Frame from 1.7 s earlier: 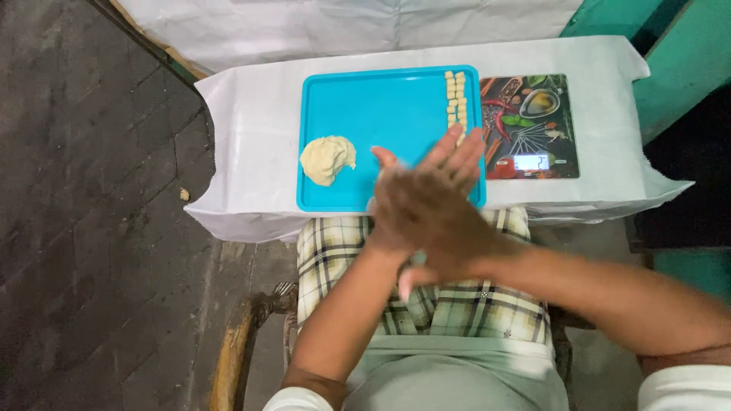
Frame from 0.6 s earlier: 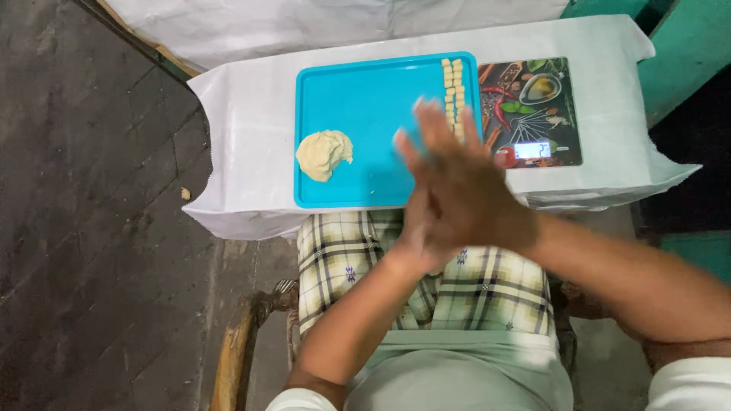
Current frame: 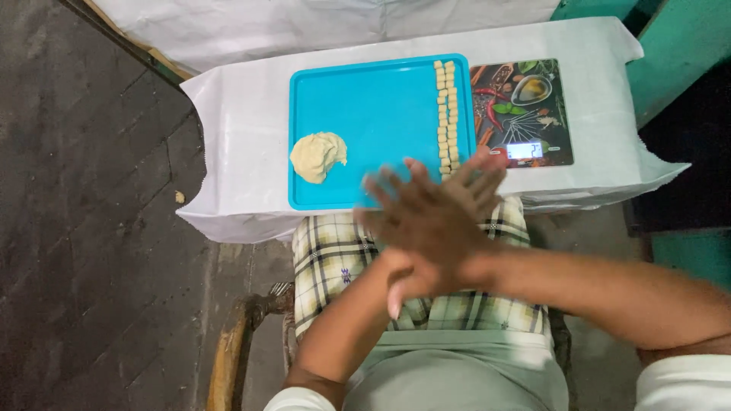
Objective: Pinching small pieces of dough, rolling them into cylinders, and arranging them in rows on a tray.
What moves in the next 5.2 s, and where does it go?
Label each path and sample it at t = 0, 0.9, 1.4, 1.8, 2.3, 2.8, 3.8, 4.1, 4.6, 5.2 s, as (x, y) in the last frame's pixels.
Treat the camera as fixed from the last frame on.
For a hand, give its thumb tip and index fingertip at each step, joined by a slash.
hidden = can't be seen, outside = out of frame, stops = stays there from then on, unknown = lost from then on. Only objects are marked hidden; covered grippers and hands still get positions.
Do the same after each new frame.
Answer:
left hand: (415, 162)/(484, 148) (389, 166)/(462, 146) (377, 166)/(450, 144) (386, 220)/(416, 166) (391, 176)/(455, 152) (397, 187)/(460, 152) (371, 179)/(440, 139) (415, 254)/(424, 143) (437, 219)/(445, 139) (393, 172)/(420, 172)
right hand: (391, 309)/(361, 209) (396, 303)/(365, 197) (396, 303)/(364, 200) (400, 288)/(374, 179) (401, 307)/(365, 197) (390, 319)/(356, 217) (393, 330)/(349, 230) (410, 305)/(371, 195) (477, 182)/(453, 94) (541, 119)/(570, 79)

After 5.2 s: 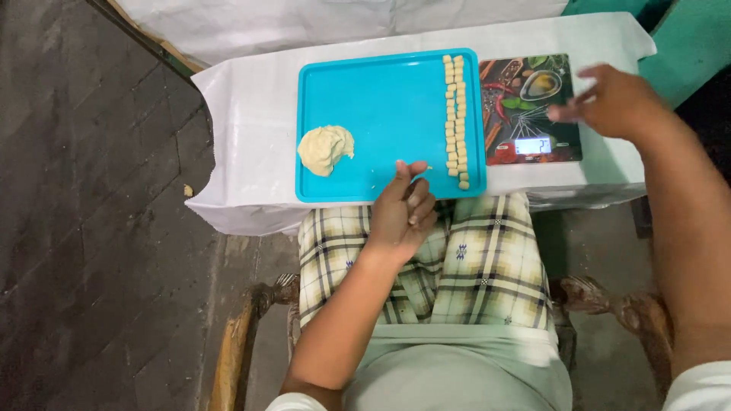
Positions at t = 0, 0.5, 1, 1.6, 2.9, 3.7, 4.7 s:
small dough piece: (412, 216) (409, 208) (412, 202) (417, 193) (417, 192) (423, 193) (417, 215)
left hand: (398, 165)/(425, 166) (390, 168)/(424, 166) (374, 163)/(426, 148) (374, 165)/(424, 155) (416, 186)/(434, 185) (424, 193)/(436, 187) (422, 208)/(430, 202)
right hand: (548, 115)/(578, 76) (563, 122)/(625, 77) (406, 220)/(403, 199) (413, 206)/(417, 187) (416, 201)/(408, 183) (422, 196)/(425, 186) (413, 216)/(393, 203)

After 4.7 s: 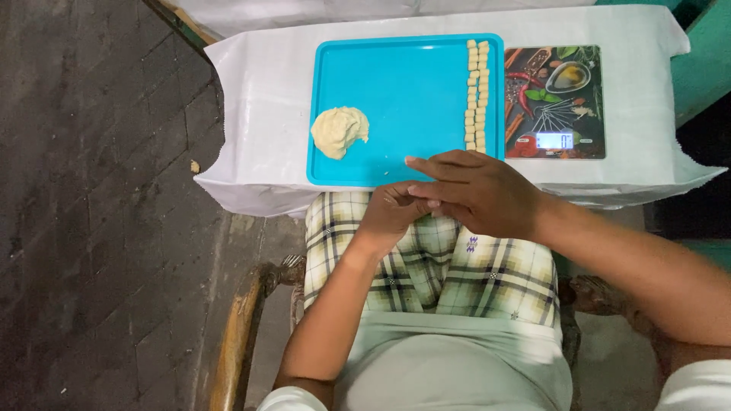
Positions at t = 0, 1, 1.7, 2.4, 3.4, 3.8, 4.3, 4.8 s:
small dough piece: (433, 203) (439, 201) (441, 206) hidden hidden hidden (459, 195) (460, 196)
left hand: (438, 197)/(447, 191) (441, 203)/(447, 196) (441, 209)/(447, 199) (447, 215)/(449, 205) (453, 212)/(458, 202) (459, 192)/(465, 186) (461, 205)/(472, 185) (455, 200)/(468, 191)
right hand: (429, 204)/(410, 190) (437, 205)/(422, 193) (439, 206)/(428, 199) (445, 206)/(432, 202) (448, 220)/(437, 206) (457, 195)/(446, 186) (479, 201)/(449, 182) (475, 193)/(443, 184)

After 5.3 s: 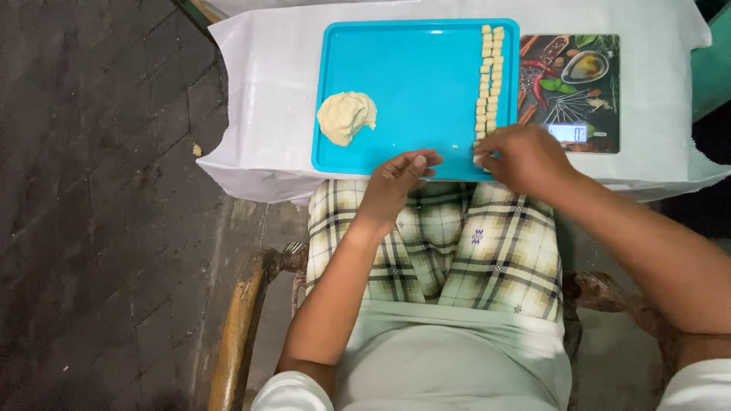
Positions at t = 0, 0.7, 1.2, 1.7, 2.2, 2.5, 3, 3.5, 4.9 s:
left hand: (423, 158)/(434, 150) (424, 163)/(431, 156) (448, 199)/(451, 203) (448, 220)/(451, 214) (368, 115)/(367, 104) (372, 128)/(353, 89) (365, 124)/(354, 97) (362, 114)/(355, 102) (430, 122)/(429, 107)
right hand: (481, 162)/(479, 155) (484, 162)/(486, 163) (469, 171)/(467, 163) (444, 220)/(444, 209) (425, 190)/(422, 174) (390, 124)/(383, 114) (361, 111)/(355, 105) (369, 133)/(365, 128) (427, 132)/(430, 118)

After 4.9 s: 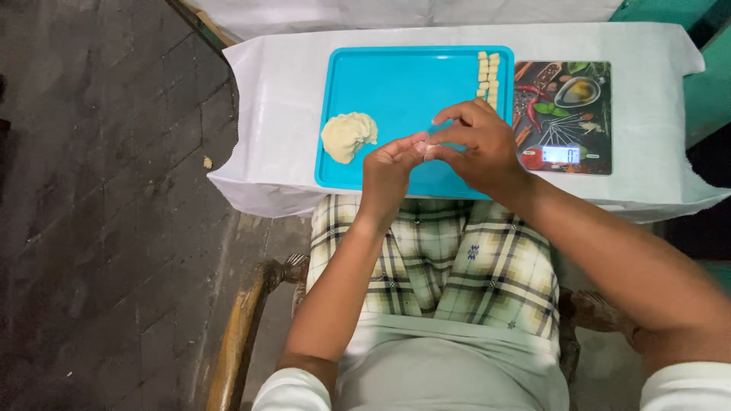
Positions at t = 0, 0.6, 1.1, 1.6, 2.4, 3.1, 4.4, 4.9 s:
small dough piece: (425, 147) (416, 148) (423, 150) (422, 144) (537, 102) (569, 121) stops
left hand: (425, 144)/(425, 130) (415, 142)/(412, 119) (416, 148)/(429, 137) (417, 146)/(423, 145) (399, 149)/(403, 141) (362, 155)/(363, 149) stops
right hand: (421, 154)/(425, 140) (417, 145)/(404, 133) (413, 154)/(418, 146) (419, 148)/(414, 141) (537, 102)/(528, 97) (592, 77)/(602, 80) (583, 95)/(597, 87) (569, 122)/(593, 107)

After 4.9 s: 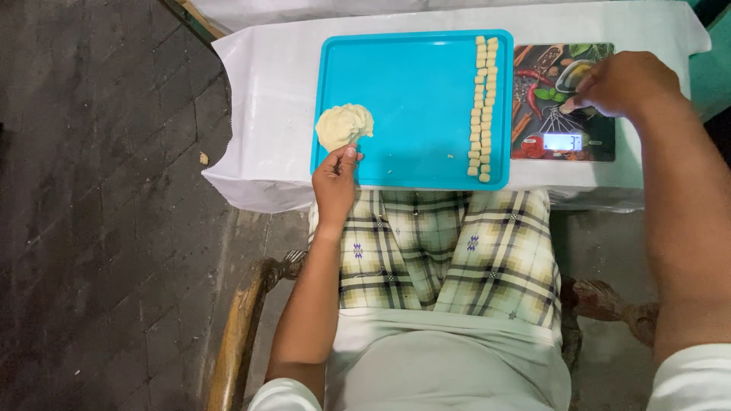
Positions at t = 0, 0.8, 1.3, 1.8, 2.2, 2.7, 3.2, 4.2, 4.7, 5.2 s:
small dough piece: (567, 107) (506, 95) (396, 170) (395, 196) (393, 219) (392, 249) (389, 242) (396, 237) (391, 236) (396, 232)
left hand: (351, 151)/(356, 145) (401, 161)/(409, 154) (374, 127)/(425, 116) (332, 130)/(415, 94) (369, 118)/(456, 95) (356, 122)/(448, 94) (334, 126)/(428, 89) (353, 125)/(435, 92) (348, 122)/(430, 88) (360, 117)/(441, 87)
right hand: (568, 107)/(593, 91) (494, 105)/(510, 101) (392, 180)/(401, 165) (374, 262)/(340, 177) (372, 291)/(332, 195) (371, 290)/(331, 195) (366, 276)/(334, 175) (367, 259)/(340, 166) (362, 259)/(335, 165) (368, 248)/(347, 156)

